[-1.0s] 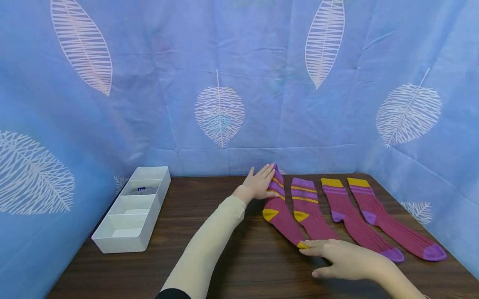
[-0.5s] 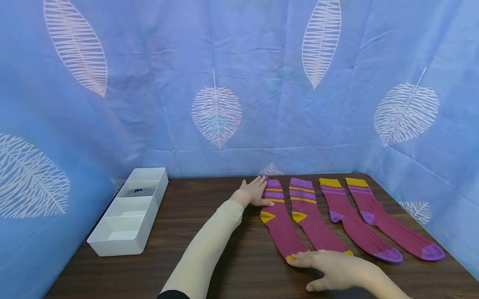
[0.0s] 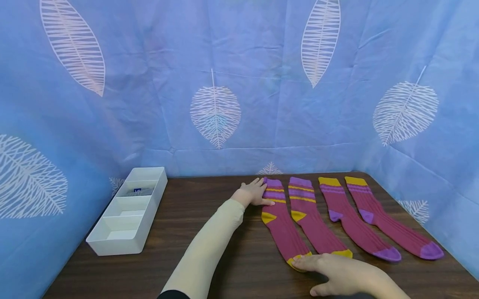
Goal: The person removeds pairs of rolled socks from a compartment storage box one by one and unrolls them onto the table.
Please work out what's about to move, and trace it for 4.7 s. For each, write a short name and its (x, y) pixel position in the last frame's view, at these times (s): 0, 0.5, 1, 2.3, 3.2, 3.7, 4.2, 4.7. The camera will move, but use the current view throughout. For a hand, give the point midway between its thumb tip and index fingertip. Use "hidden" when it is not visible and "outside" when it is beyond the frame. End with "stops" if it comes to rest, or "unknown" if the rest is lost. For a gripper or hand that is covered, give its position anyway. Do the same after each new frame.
left hand: (276, 193) (267, 191) (247, 202) (150, 224) (144, 224) stops
right hand: (305, 279) (300, 264) (288, 243) (202, 236) (165, 218) (157, 204) (150, 190) (154, 194)

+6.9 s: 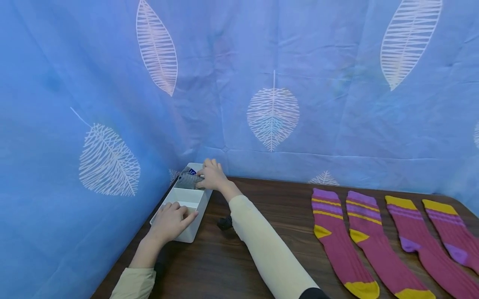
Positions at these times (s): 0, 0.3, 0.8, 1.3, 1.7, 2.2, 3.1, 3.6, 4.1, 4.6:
gray ankle sock with blue label: (189, 179) (189, 177) (192, 182) (206, 185) (225, 192) (245, 187) (239, 210) (240, 212) (243, 212) (246, 213)
gray ankle sock with blue label: (189, 179) (189, 177) (192, 182) (206, 185) (225, 192) (245, 187) (239, 210) (240, 212) (243, 212) (246, 213)
left hand: (198, 216) (198, 216) (198, 216) (198, 216) (198, 217) (197, 217) (197, 216) (203, 213) (236, 219) (252, 222)
right hand: (200, 180) (203, 178) (207, 179) (221, 184) (237, 192) (257, 188) (250, 210) (248, 207) (257, 197) (261, 207)

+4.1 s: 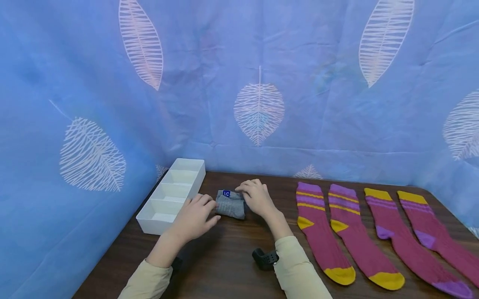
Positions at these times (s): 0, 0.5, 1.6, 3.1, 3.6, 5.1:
gray ankle sock with blue label: (230, 205) (232, 206) (232, 207) (246, 212) (249, 216) (249, 214)
gray ankle sock with blue label: (230, 205) (232, 206) (232, 207) (246, 212) (249, 216) (249, 214)
left hand: (223, 213) (238, 215) (231, 214) (245, 206) (255, 202) (263, 191)
right hand: (244, 191) (248, 200) (250, 217) (248, 236) (251, 243) (253, 245)

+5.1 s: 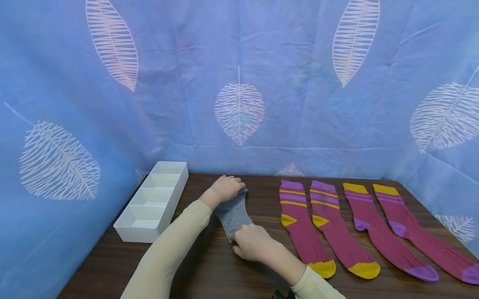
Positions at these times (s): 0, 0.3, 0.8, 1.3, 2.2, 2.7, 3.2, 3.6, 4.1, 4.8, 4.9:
gray ankle sock with blue label: (234, 214) (233, 213) (233, 213) (233, 212) (235, 208) (232, 207) (234, 212) (242, 217) (253, 220) (262, 223) (263, 223)
gray ankle sock with blue label: (234, 214) (233, 213) (233, 212) (234, 212) (236, 210) (232, 210) (236, 215) (244, 220) (255, 222) (264, 224) (264, 224)
left hand: (247, 190) (247, 186) (247, 184) (245, 191) (227, 197) (217, 215) (224, 238) (238, 253) (254, 263) (265, 270) (265, 270)
right hand: (237, 245) (237, 246) (237, 245) (237, 245) (263, 224) (258, 212) (257, 203) (259, 200) (264, 202) (269, 202) (270, 201)

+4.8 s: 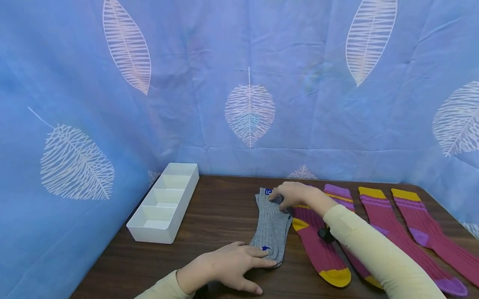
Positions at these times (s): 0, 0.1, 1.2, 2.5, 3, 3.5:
gray ankle sock with blue label: (272, 227) (273, 227) (272, 227) (250, 211) (239, 218) (238, 222)
left hand: (275, 276) (275, 276) (277, 277) (252, 270) (238, 277) (241, 266)
right hand: (280, 205) (280, 204) (277, 205) (259, 186) (247, 195) (246, 200)

